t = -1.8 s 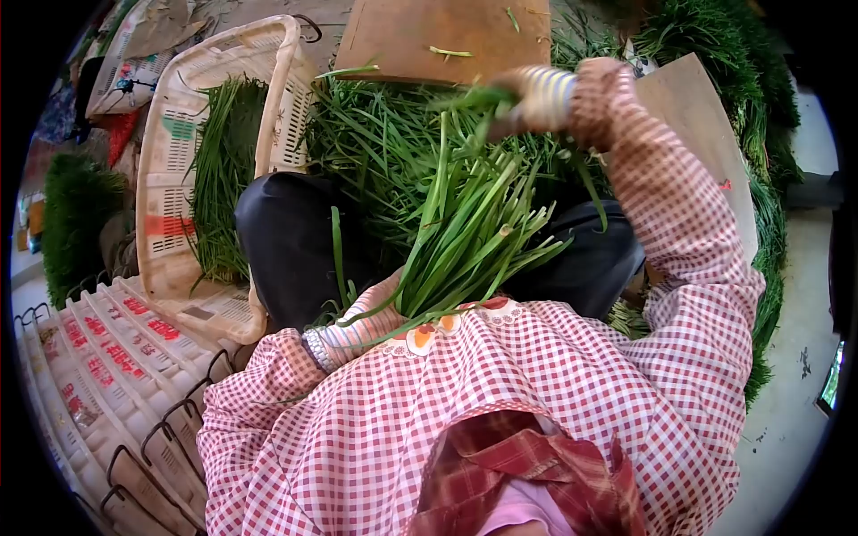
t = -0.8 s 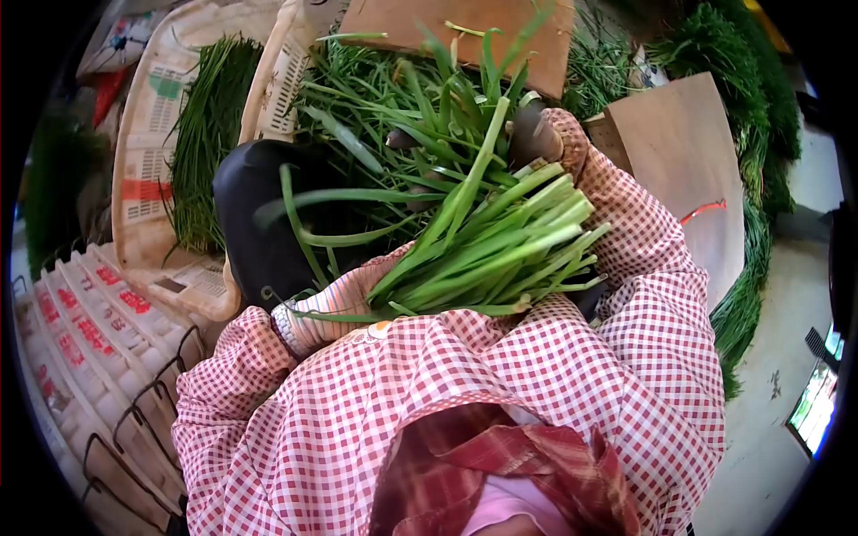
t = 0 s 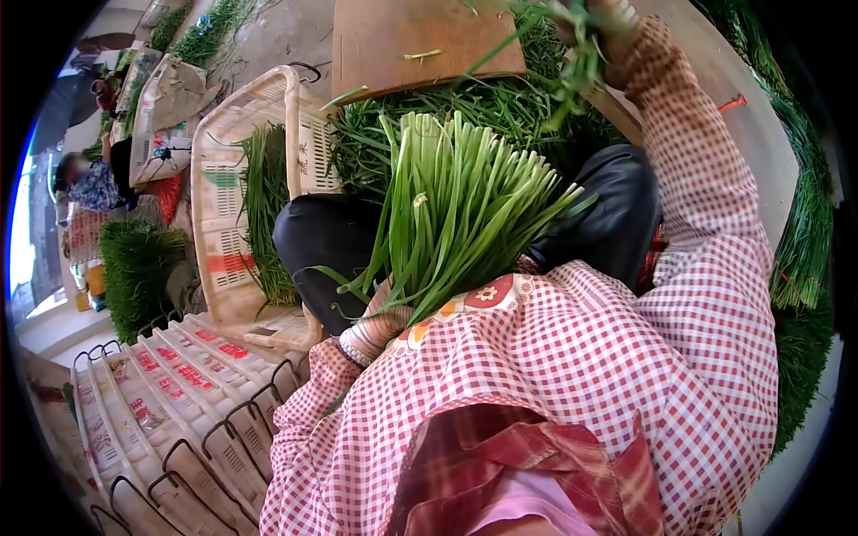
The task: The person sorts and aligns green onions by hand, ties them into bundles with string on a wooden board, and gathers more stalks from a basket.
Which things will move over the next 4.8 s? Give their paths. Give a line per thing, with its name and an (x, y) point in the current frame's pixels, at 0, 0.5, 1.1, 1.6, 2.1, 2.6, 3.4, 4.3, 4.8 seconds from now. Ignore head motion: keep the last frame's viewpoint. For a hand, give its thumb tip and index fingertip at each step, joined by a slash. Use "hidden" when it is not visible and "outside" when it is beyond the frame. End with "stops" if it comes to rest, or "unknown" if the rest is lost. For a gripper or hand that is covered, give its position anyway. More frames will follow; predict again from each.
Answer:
large bunch of green onions: (453, 217) (457, 217) (443, 214) (449, 219) (444, 208) (430, 207) (430, 215) (445, 205) (431, 211)
small handful of loose green leaves: (574, 47) (444, 100) (456, 75) (422, 151) (458, 102) (466, 95) (438, 142) (472, 38) (448, 42)
left hand: (427, 303)/(427, 270) (424, 303)/(428, 270) (415, 309)/(423, 276) (425, 296)/(428, 267) (403, 299)/(418, 272) (402, 298)/(410, 275) (434, 284)/(424, 265) (443, 279)/(427, 256) (420, 294)/(417, 263)
right hand: (508, 10)/(508, 24) (454, 141)/(450, 128) (464, 115)/(459, 103) (459, 158)/(439, 127) (492, 145)/(482, 127) (467, 152)/(457, 130) (466, 181)/(456, 137) (450, 88)/(450, 80) (455, 63)/(449, 54)

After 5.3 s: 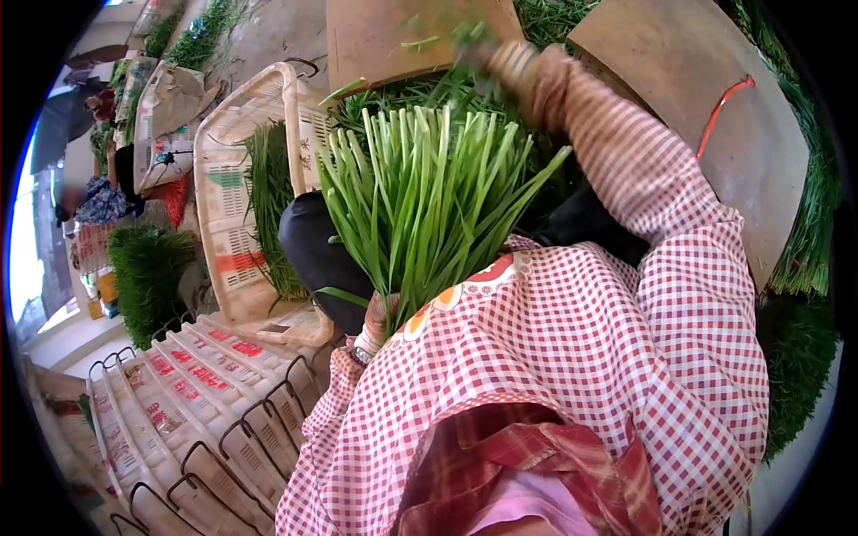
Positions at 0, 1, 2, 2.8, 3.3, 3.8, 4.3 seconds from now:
large bunch of green onions: (422, 208) (408, 215) (403, 208) (420, 243) (416, 247) (423, 240) (419, 238)
small handful of loose green leaves: (466, 54) (422, 101) hidden hidden hidden hidden hidden
left hand: (408, 294)/(417, 274) (404, 298)/(411, 282) (325, 190)/(322, 181) (391, 297)/(391, 277) (398, 308)/(399, 287) (413, 316)/(417, 297) (415, 316)/(421, 298)
right hand: (442, 75)/(453, 64) (454, 116)/(443, 104) (451, 141)/(453, 143) (498, 117)/(489, 86) (478, 200)/(465, 147) (476, 191)/(454, 159) (507, 83)/(501, 66)

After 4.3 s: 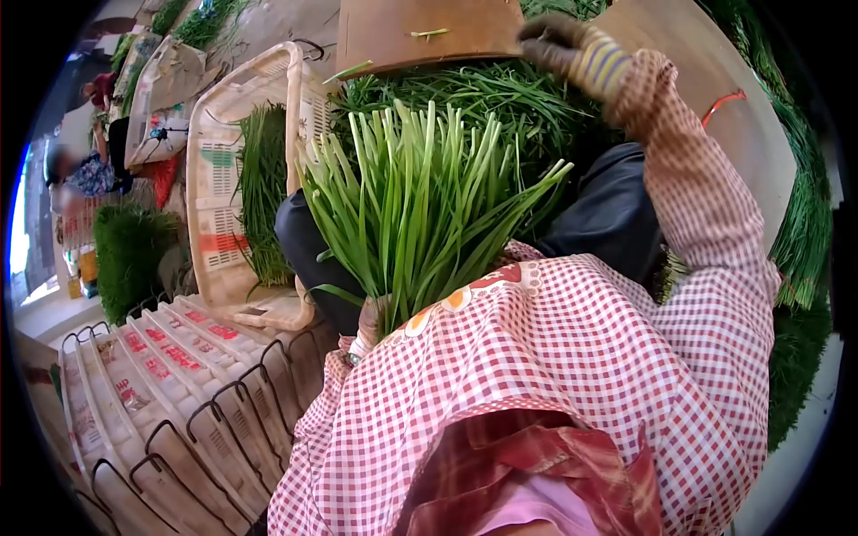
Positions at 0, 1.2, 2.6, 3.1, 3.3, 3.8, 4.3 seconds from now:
large bunch of green onions: (416, 212) (424, 217) (384, 217) (326, 244) (406, 225) (446, 228) (480, 197)
left hand: (406, 291)/(413, 274) (428, 281)/(423, 266) (391, 305)/(390, 276) (361, 348)/(340, 290) (397, 307)/(366, 250) (384, 271)/(347, 168) (455, 293)/(464, 213)
right hand: (520, 59)/(514, 47) (441, 187)/(448, 157) (475, 96)/(474, 105) (467, 138)/(412, 148) (464, 70)/(381, 100) (504, 92)/(451, 103) (464, 36)/(461, 54)

